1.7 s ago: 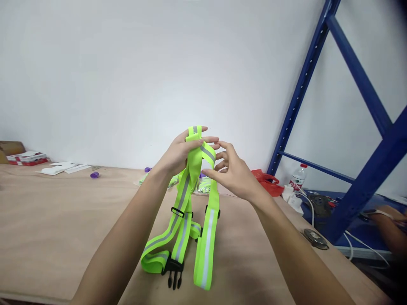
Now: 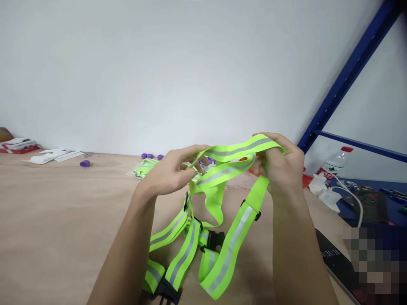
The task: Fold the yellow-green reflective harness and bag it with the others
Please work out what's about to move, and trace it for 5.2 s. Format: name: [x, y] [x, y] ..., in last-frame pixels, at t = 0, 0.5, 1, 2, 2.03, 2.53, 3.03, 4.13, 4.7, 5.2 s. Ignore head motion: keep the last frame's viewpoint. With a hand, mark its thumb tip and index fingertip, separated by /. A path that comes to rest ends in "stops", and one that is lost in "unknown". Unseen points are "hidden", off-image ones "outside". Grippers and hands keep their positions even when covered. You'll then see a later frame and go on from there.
yellow-green reflective harness: [210, 208] [222, 214] [229, 202] [198, 212] [198, 212] [203, 195] [208, 182] [193, 187] [190, 199] [186, 206]
left hand: [194, 172]/[215, 151] [230, 184]/[221, 187] [209, 186]/[216, 180] [195, 158]/[199, 146] [196, 159]/[201, 146] [178, 150]/[179, 143] [145, 137]/[143, 130] [134, 123]/[136, 117] [145, 121]/[156, 99] [181, 133]/[189, 114]
right hand: [258, 142]/[255, 138] [283, 127]/[249, 133] [292, 126]/[257, 131] [220, 178]/[214, 156] [218, 178]/[210, 153] [277, 140]/[279, 130] [285, 151]/[285, 147] [264, 159]/[260, 158] [243, 161]/[240, 165] [198, 212]/[191, 202]

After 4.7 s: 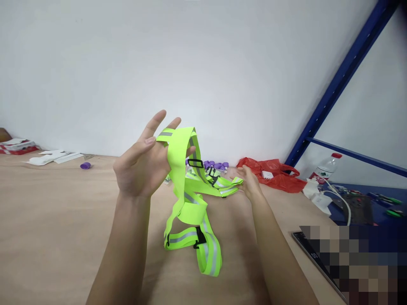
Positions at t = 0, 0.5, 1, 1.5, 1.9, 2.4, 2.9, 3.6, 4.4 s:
yellow-green reflective harness: [193, 202] [192, 207] [190, 211] [182, 197] [178, 196] [170, 192] [161, 213] [228, 280] [241, 260]
left hand: [161, 133]/[167, 113] [189, 143]/[195, 125] [204, 150]/[207, 132] [144, 129]/[146, 110] [144, 131]/[145, 101] [106, 89]/[115, 70] [112, 124]/[113, 92] [211, 304]/[205, 291] [248, 262]/[240, 226]
right hand: [241, 166]/[238, 169] [201, 213]/[194, 204] [193, 191]/[188, 197] [196, 182]/[204, 194] [170, 204]/[175, 210] [264, 128]/[266, 132] [276, 149]/[278, 154] [275, 152]/[280, 157] [283, 149]/[287, 156]

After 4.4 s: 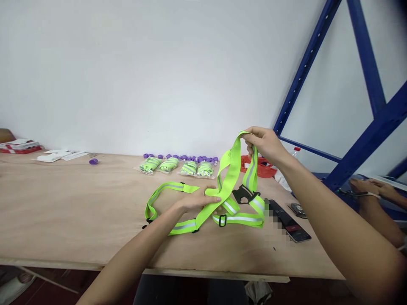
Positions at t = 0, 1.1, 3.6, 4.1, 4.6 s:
yellow-green reflective harness: [219, 199] [196, 176] [180, 191] [187, 194] [194, 196]
left hand: [223, 199]/[221, 189] [169, 131]/[168, 119] [142, 132]/[136, 145] unknown
right hand: [238, 135]/[242, 139] [256, 146]/[251, 151] [257, 160]/[257, 162] unknown

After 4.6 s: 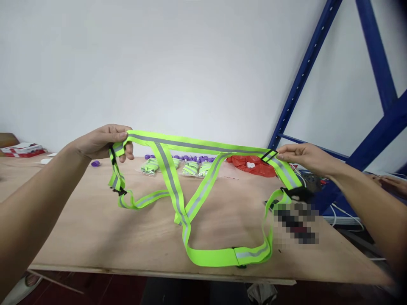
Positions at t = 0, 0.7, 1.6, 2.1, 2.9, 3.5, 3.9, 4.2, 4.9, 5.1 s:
yellow-green reflective harness: [196, 199] [190, 166] [190, 150] [184, 206] [180, 212] [182, 211] [184, 210] [186, 207] [182, 210] [180, 211]
left hand: [129, 135]/[130, 143] [121, 56]/[120, 68] [138, 88]/[127, 108] [147, 225]/[130, 235] [203, 242]/[220, 239] [209, 293]/[221, 251] [209, 283]/[219, 243] [218, 273]/[221, 234] [233, 279]/[234, 270] [232, 259]/[231, 241]

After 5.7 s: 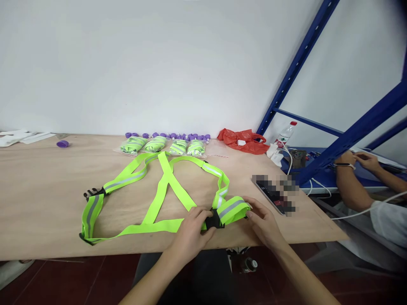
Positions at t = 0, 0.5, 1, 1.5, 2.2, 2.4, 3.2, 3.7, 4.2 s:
yellow-green reflective harness: [167, 193] [169, 194] [168, 195] [163, 199] [166, 199] [165, 198] [179, 199] [182, 194] [184, 197]
left hand: [212, 226]/[215, 216] [195, 223]/[199, 214] [86, 233]/[82, 231] [106, 230]/[102, 227] [78, 183]/[73, 188] [105, 195]/[102, 193] [152, 230]/[164, 216] [162, 228]/[168, 211] [170, 232]/[172, 209]
right hand: [245, 209]/[239, 198] [244, 221]/[234, 207] [232, 214]/[228, 202] [132, 258]/[119, 240] [130, 255]/[121, 236] [129, 254]/[122, 231] [206, 226]/[207, 213] [203, 223]/[202, 206] [201, 227]/[199, 210]

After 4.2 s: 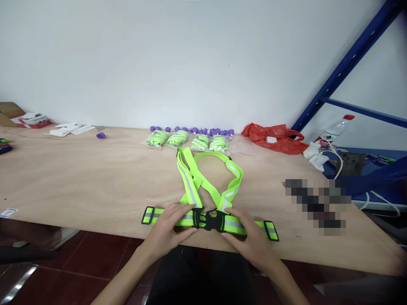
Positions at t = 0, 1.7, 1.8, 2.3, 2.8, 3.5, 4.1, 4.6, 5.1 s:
yellow-green reflective harness: [210, 197] [219, 205] [219, 205] [216, 204] [215, 202] [217, 204] [213, 203] [219, 205] [219, 206]
left hand: [194, 229]/[196, 206] [175, 238]/[185, 208] [215, 269]/[229, 235] [234, 273]/[241, 235] [233, 265]/[243, 238] [238, 250]/[247, 245] [239, 251]/[248, 244] [235, 249]/[249, 242] [236, 246]/[247, 241]
right hand: [225, 229]/[223, 210] [282, 226]/[278, 208] [268, 183]/[264, 180] [225, 163]/[220, 158] [226, 147]/[224, 144] [220, 159]/[223, 159] unknown

